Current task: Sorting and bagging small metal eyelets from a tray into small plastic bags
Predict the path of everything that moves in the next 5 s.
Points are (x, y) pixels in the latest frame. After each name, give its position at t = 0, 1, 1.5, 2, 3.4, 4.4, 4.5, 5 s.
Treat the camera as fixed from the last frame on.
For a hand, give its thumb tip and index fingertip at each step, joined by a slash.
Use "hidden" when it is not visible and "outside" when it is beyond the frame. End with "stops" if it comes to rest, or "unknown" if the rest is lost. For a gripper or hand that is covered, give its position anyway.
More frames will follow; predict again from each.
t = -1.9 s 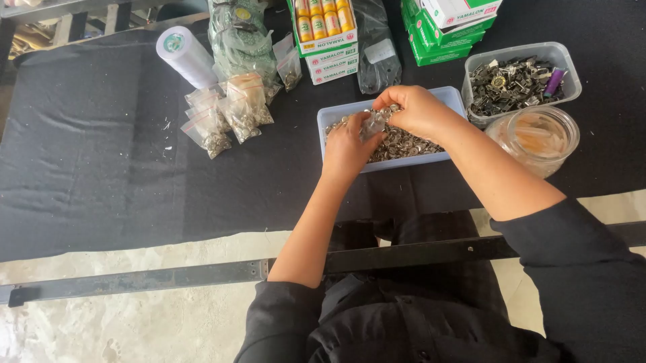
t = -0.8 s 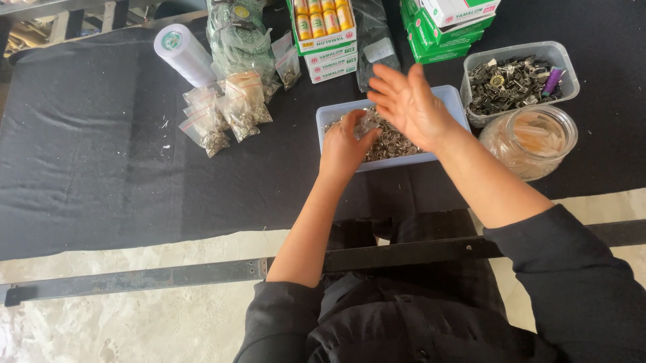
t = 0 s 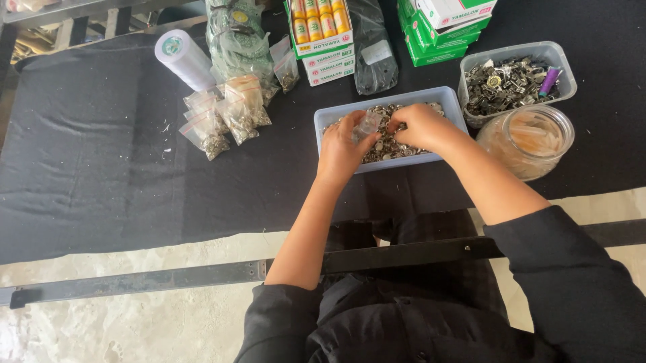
pinch of silver eyelets: hidden (406, 126) (406, 120) (386, 117) hidden hidden hidden hidden
right hand: (399, 136)/(393, 132) (405, 130)/(396, 121) (410, 124)/(397, 109) (387, 117)/(377, 105) (385, 118)/(361, 106) (400, 136)/(395, 134) (400, 130)/(395, 123) (408, 125)/(401, 113)

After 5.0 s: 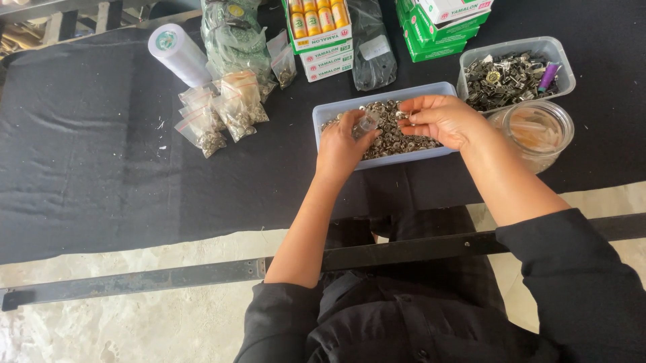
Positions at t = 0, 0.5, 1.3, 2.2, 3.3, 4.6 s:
clear small zip bag of eyelets: (365, 124) (367, 123) (367, 123) (382, 138) (409, 154) (375, 191)
left hand: (379, 134)/(361, 115) (379, 134)/(362, 114) (379, 134)/(362, 115) (358, 115)/(374, 100) (401, 178)/(418, 181) (387, 194)/(385, 186)
right hand: (410, 120)/(402, 108) (399, 113)/(389, 100) (386, 114)/(371, 107) (397, 116)/(396, 104) (425, 126)/(418, 131) (380, 182)/(378, 178)

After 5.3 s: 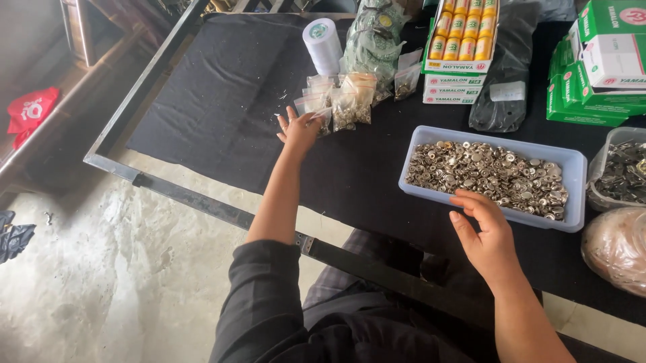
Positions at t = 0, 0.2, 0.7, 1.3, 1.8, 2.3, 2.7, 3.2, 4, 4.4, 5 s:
amber-tinted small zip bag: hidden hidden hidden hidden hidden outside (493, 220) (476, 232) (452, 267) (446, 285) (421, 284)
left hand: (321, 120)/(318, 114) (318, 120)/(310, 100) (316, 139)/(301, 120) (396, 251)/(385, 207) (401, 247)/(393, 207) (411, 245)/(410, 206) (467, 216)/(494, 208) (482, 231)/(491, 224) (450, 276)/(463, 254) (445, 303)/(471, 281) (425, 301)/(443, 298)
right hand: (451, 212)/(452, 199) (449, 213)/(451, 200) (447, 214)/(448, 202) (581, 226)/(598, 227) outside outside (502, 259)/(505, 255) (519, 258)/(517, 249) (455, 290)/(443, 264) (437, 318)/(452, 319) (426, 311)/(451, 320)

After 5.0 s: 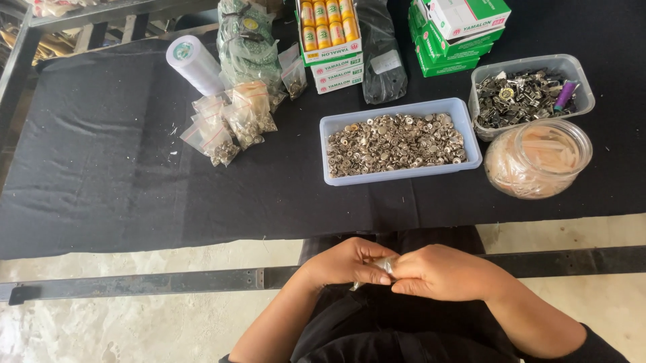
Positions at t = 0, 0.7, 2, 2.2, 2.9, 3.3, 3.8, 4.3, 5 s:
amber-tinted small zip bag: (380, 267) (358, 255) (359, 126) (363, 128) (361, 124) (382, 132) stops
handful of silver eyelets: hidden hidden hidden (409, 150) (411, 128) (413, 122) (415, 120) (414, 120) (397, 115)
left hand: (389, 282)/(402, 270) (366, 257)/(379, 238) (371, 133)/(359, 110) (376, 139)/(364, 112) (375, 133)/(362, 109) (394, 147)/(383, 118) stops
right hand: (393, 290)/(416, 287) (361, 137)/(345, 138) (413, 153)/(401, 144) (409, 164)/(399, 150) (410, 119)/(404, 112) (411, 124)/(403, 112) (415, 122)/(406, 110) (417, 121)/(406, 110) (399, 117)/(391, 105)

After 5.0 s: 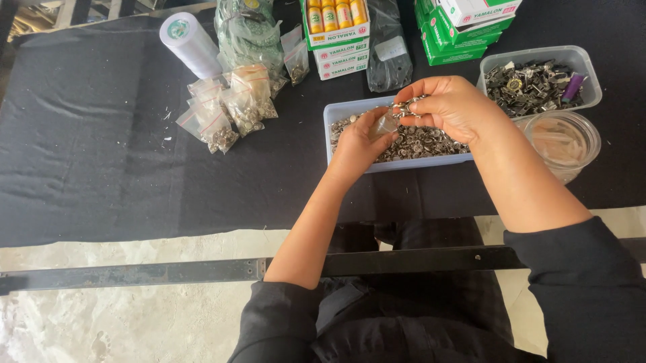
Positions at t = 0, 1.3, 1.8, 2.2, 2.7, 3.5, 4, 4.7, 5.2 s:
amber-tinted small zip bag: (386, 123) (385, 122) (357, 112) (364, 121) (366, 124) (376, 123) stops
handful of silver eyelets: hidden hidden hidden hidden (410, 129) (422, 128) (409, 106) (394, 102) (394, 107)
left hand: (398, 138)/(387, 112) (396, 138)/(386, 114) (369, 120)/(357, 98) (375, 129)/(362, 106) (378, 139)/(362, 114) (387, 134)/(377, 112) (392, 137)/(380, 114) stops
right hand: (409, 109)/(401, 96) (406, 112)/(395, 100) (407, 138)/(395, 121) (397, 152)/(388, 137) (408, 129)/(403, 117) (421, 118)/(410, 113) (405, 112)/(395, 100) (392, 110)/(376, 104) (395, 114)/(384, 111)

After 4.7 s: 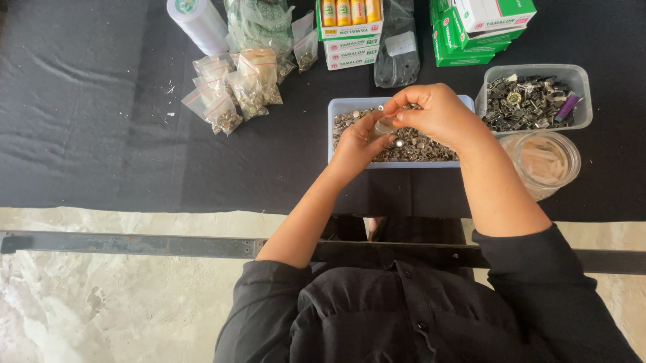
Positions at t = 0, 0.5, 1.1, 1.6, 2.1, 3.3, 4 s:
left hand: (395, 142)/(387, 123) (393, 140)/(386, 120) (396, 140)/(388, 121) (396, 142)/(386, 126) (396, 141)/(383, 129) (398, 141)/(379, 137) (393, 139)/(385, 114)
right hand: (400, 118)/(385, 110) (402, 120)/(392, 116) (399, 123)/(387, 123) (399, 123)/(387, 124) (399, 121)/(387, 122) (391, 116)/(367, 113) (404, 158)/(400, 136)

